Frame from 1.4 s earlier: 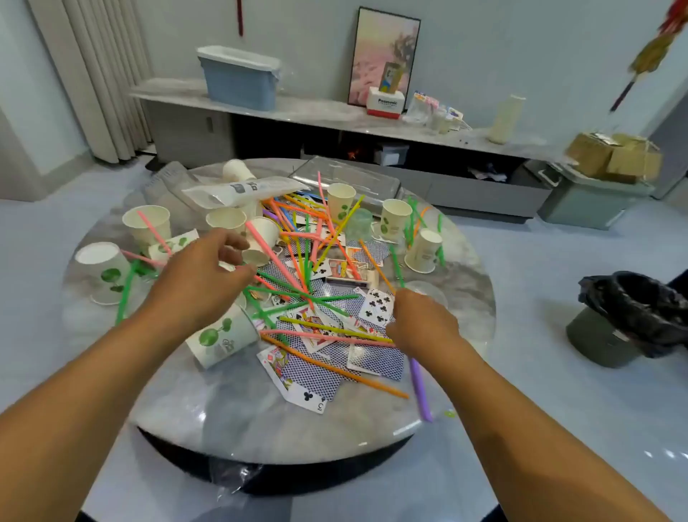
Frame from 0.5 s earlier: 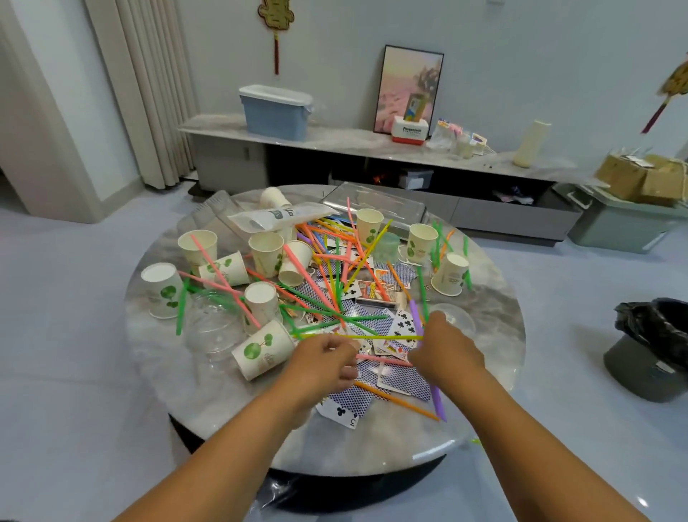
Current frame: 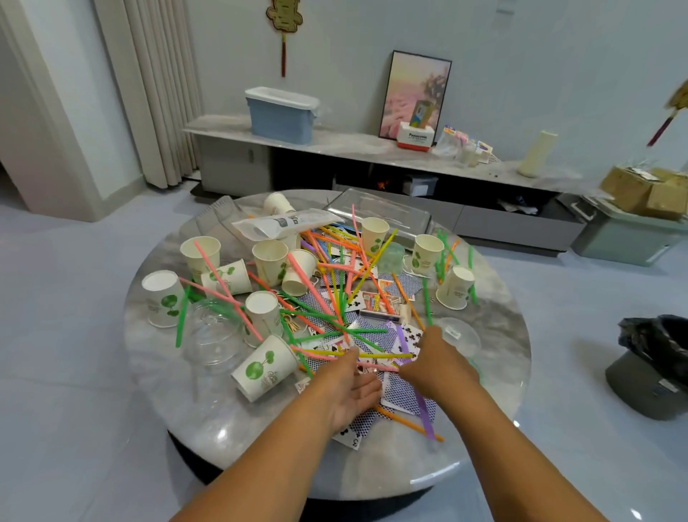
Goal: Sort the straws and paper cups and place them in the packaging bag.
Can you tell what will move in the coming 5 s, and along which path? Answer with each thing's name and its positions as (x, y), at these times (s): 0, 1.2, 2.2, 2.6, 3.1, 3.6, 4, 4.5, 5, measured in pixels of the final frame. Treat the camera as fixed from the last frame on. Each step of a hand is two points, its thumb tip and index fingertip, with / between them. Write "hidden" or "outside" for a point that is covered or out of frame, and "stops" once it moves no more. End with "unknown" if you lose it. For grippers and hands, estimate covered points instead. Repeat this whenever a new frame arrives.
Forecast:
bundle of colorful straws: (411, 364) (321, 332) (338, 255) (344, 234) (378, 190) (367, 210) (325, 112) (335, 155) (368, 176)
left hand: (362, 347)/(367, 368) (333, 371)/(335, 353) (361, 259)/(367, 278) (374, 227)/(378, 244) (406, 203)/(411, 231) (385, 206)/(388, 225) (340, 99)/(347, 116) (352, 151)/(357, 161) (387, 170)/(387, 181)
right hand: (407, 364)/(424, 341) (327, 363)/(319, 306) (363, 273)/(367, 266) (355, 265)/(360, 254) (366, 256)/(368, 247) (359, 281)/(372, 288) (386, 257)/(381, 264) (363, 255)/(360, 228) (356, 228)/(364, 220)

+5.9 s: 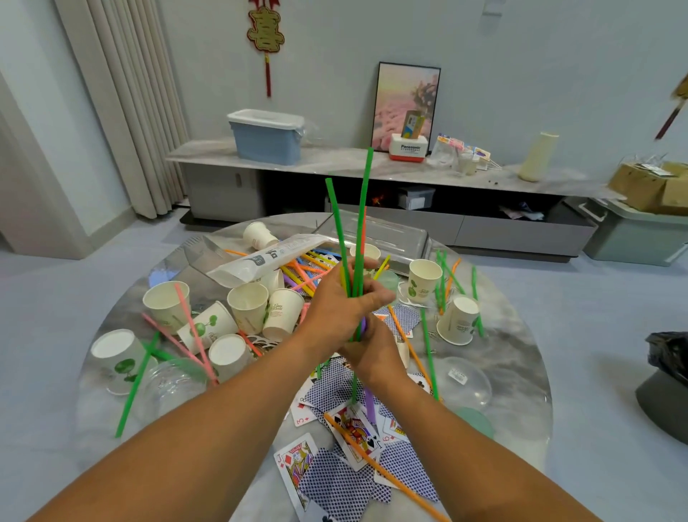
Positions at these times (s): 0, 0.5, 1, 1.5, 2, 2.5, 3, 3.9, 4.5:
bundle of colorful straws: (355, 282) (356, 297) (342, 254) (320, 242) (336, 266) (362, 317) (375, 296) (326, 247) (343, 263)
white plastic packaging bag: (267, 259) (267, 259) (267, 259) (267, 259) (267, 259) (267, 259) (284, 246) (277, 202) hidden
left hand: (391, 295)/(380, 267) (383, 294)/(380, 289) (381, 243)/(364, 238) (348, 215)/(348, 255) (370, 276)/(363, 298) (330, 374)/(343, 333) (268, 280)/(258, 255) (268, 231)/(265, 222) (256, 237)/(296, 290)
right hand: (327, 341)/(336, 320) (333, 351)/(337, 326) (315, 340)/(326, 318) (372, 306)/(353, 307) (380, 287)/(346, 291) (331, 312)/(338, 324) (348, 296)/(349, 327) (296, 283)/(310, 261) (299, 299)/(300, 305)

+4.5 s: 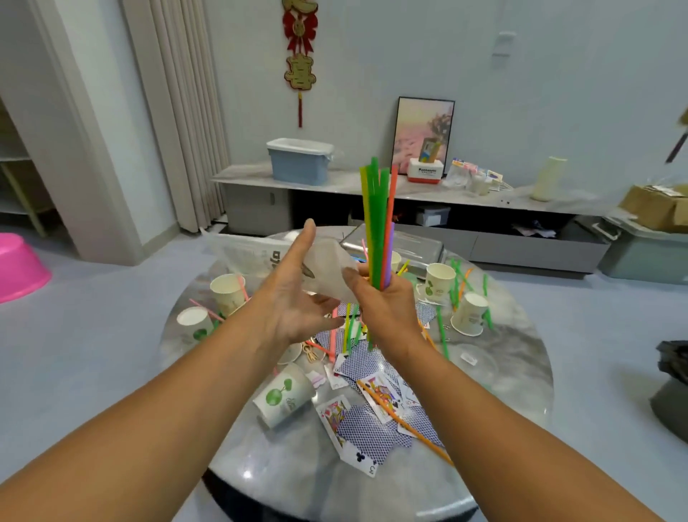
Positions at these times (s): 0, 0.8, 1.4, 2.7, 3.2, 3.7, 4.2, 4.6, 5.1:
bundle of colorful straws: (378, 245) (416, 293) (349, 288) hidden hidden hidden hidden hidden hidden
orange straw: (402, 423) (402, 423) (402, 423) (364, 343) (286, 285) (300, 237) (258, 285) hidden hidden
white plastic packaging bag: (279, 262) (258, 313) (229, 317) (171, 286) (153, 284) (153, 292) (171, 288) (197, 261) (390, 272)
left hand: (322, 222)/(343, 266) (327, 276)/(337, 286) (298, 271)/(310, 280) (227, 243)/(240, 253) (210, 250)/(221, 260) (206, 246)/(222, 265) (217, 243)/(242, 258) (257, 232)/(277, 244) (306, 263)/(307, 272)
right hand: (346, 271)/(346, 276) (403, 267)/(384, 275) (360, 266)/(339, 268) (370, 348)/(377, 345) (278, 283)/(274, 285) (321, 218)/(313, 221) (271, 245)/(299, 226) (255, 285)/(263, 249) (416, 297)/(419, 299)

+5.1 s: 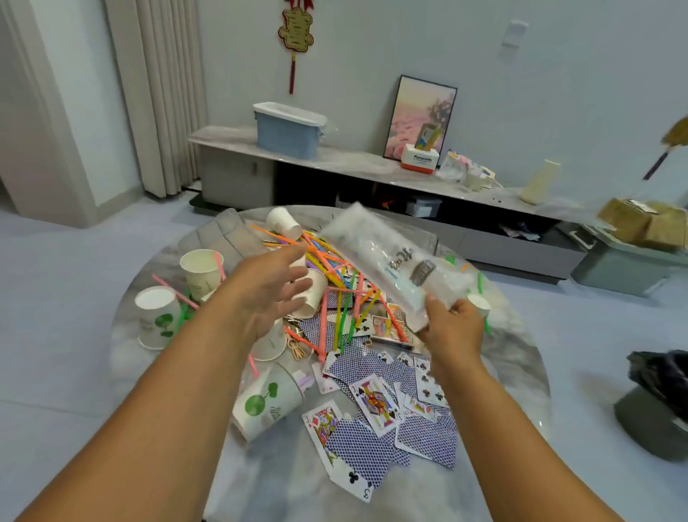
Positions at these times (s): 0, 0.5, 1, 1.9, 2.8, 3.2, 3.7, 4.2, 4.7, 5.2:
white plastic packaging bag: (398, 265) (374, 312) stops
paper cup with green leaf print: (267, 401) (267, 401) (266, 402) (246, 290) (284, 309) (278, 308) (275, 309) (276, 323) (281, 325) (292, 316)
paper cup with green leaf print: (270, 341) (270, 341) (270, 341) (265, 341) (296, 263) (280, 279) (272, 284) (272, 302) (279, 304) (296, 300)
paper cup with green leaf print: (270, 277) (270, 277) (270, 277) (270, 277) (270, 277) (270, 277) (270, 277) (269, 263) (316, 266) (327, 256)
left hand: (309, 246)/(306, 257) (222, 293)/(221, 267) (274, 400)/(262, 354) (266, 321)/(239, 288) (310, 329)/(284, 288) (305, 320)/(276, 280) (302, 303)/(257, 284) (300, 325)/(256, 293) (302, 328)/(263, 295) (304, 334)/(287, 287)
right hand: (426, 296)/(429, 298) (409, 332)/(448, 336) (268, 342)/(281, 356) (252, 349)/(250, 308) (277, 284)/(314, 254) (282, 249)/(259, 246) (329, 291)/(316, 277) (274, 266)/(275, 264) (330, 270)/(317, 278) (353, 248)/(341, 253)

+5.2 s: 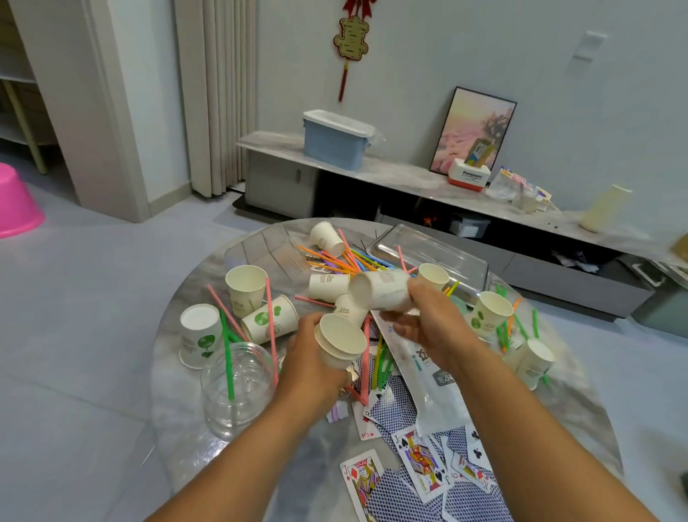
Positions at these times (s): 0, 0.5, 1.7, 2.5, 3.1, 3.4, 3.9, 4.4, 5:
paper cup with green leaf print: (335, 350) (353, 348) (335, 355) (332, 350) (337, 348) (336, 353) (321, 344) (325, 333) hidden
paper cup with green leaf print: (381, 291) (370, 330) hidden hidden hidden hidden hidden hidden hidden
paper cup with green leaf print: (350, 309) (350, 309) (362, 301) (333, 322) hidden hidden hidden hidden hidden
paper cup with green leaf print: (329, 286) (329, 286) (329, 286) (334, 287) (349, 306) hidden hidden hidden hidden
paper cup with green leaf print: (270, 320) (270, 320) (270, 320) (270, 320) (270, 320) (270, 320) (267, 316) (390, 274) (363, 324)
left hand: (349, 375)/(335, 321) (381, 359)/(355, 312) (369, 351)/(337, 324) (363, 354)/(324, 316) (372, 337)/(335, 315) (347, 305)/(354, 322) (318, 301)/(325, 309) (304, 297)/(323, 318) (330, 320)/(353, 320)
right hand: (409, 283)/(394, 287) (377, 311)/(359, 309) (371, 311)/(364, 313) (341, 280)/(348, 268) (351, 287)/(330, 284) (327, 293)/(309, 288) (289, 321)/(285, 309) (382, 288)/(376, 283) (413, 273)/(387, 278)

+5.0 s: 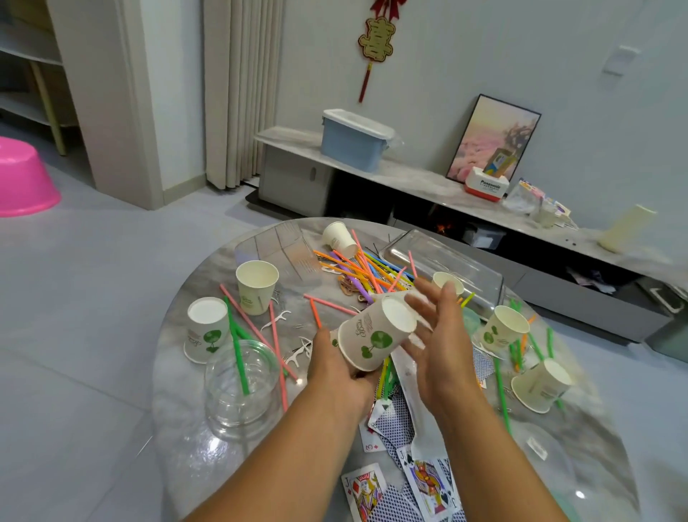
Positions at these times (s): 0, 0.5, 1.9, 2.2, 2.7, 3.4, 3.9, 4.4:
paper cup with green leaf print: (376, 332) (390, 321) (207, 267) (204, 302) (211, 304) hidden hidden hidden
paper cup with green leaf print: (257, 286) (257, 286) (257, 286) (257, 286) (241, 270) (196, 308) (225, 273) (238, 266)
left hand: (341, 324)/(364, 326) (367, 340)/(356, 321) (241, 287)/(218, 259) (234, 325)/(201, 292) (243, 335)/(215, 295) (241, 339)/(208, 282) (248, 303)/(225, 275) (265, 297)/(237, 272)
right hand: (433, 282)/(405, 285) (366, 331)/(413, 277) (347, 354)/(354, 342) (281, 313)/(310, 282) (240, 291)/(260, 263) (206, 307)/(184, 263) (348, 246)/(357, 233) (333, 253)/(346, 248)

